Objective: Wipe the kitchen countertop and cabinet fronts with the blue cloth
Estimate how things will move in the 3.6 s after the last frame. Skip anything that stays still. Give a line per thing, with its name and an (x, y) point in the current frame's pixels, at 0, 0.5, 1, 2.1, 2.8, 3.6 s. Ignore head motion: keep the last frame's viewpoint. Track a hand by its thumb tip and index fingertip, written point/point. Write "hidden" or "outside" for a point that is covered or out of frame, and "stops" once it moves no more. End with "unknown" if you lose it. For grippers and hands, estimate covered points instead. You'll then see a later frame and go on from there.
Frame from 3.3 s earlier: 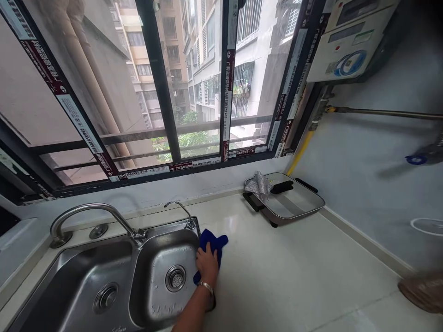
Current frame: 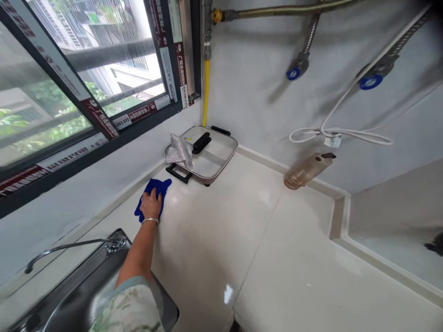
blue cleaning cloth: (153, 196) (190, 235) (265, 286) outside outside outside
left hand: (159, 194)/(155, 189) (196, 239)/(195, 228) (272, 304)/(275, 286) outside (275, 268)/(262, 240) (237, 254)/(223, 234)

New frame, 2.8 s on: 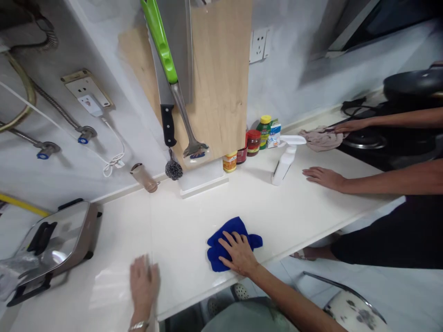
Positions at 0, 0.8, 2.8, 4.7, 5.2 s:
blue cleaning cloth: (232, 243) (258, 194) (170, 192) (124, 212) (119, 245)
left hand: (154, 266)/(145, 256) (134, 290)/(119, 289) unknown
right hand: (222, 257)/(219, 241) (249, 189)/(253, 186) (165, 192)/(169, 187) (112, 218)/(110, 211) (108, 260)/(105, 249)

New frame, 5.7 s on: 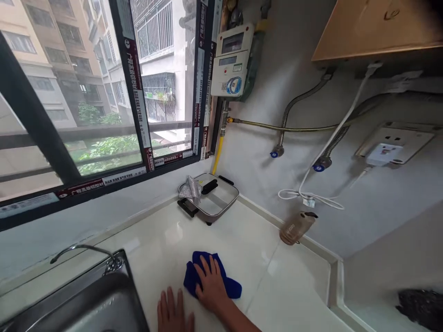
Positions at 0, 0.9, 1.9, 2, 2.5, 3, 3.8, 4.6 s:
blue cleaning cloth: (210, 276) (218, 305) (260, 306) outside (270, 309) (250, 304) (234, 309) (249, 263)
right hand: (194, 287)/(194, 264) (232, 307)/(233, 307) (289, 272)/(283, 261) (287, 272)/(281, 258) (307, 289)/(300, 254) (298, 282)/(296, 257) (267, 323)/(262, 308) (290, 266)/(287, 249)

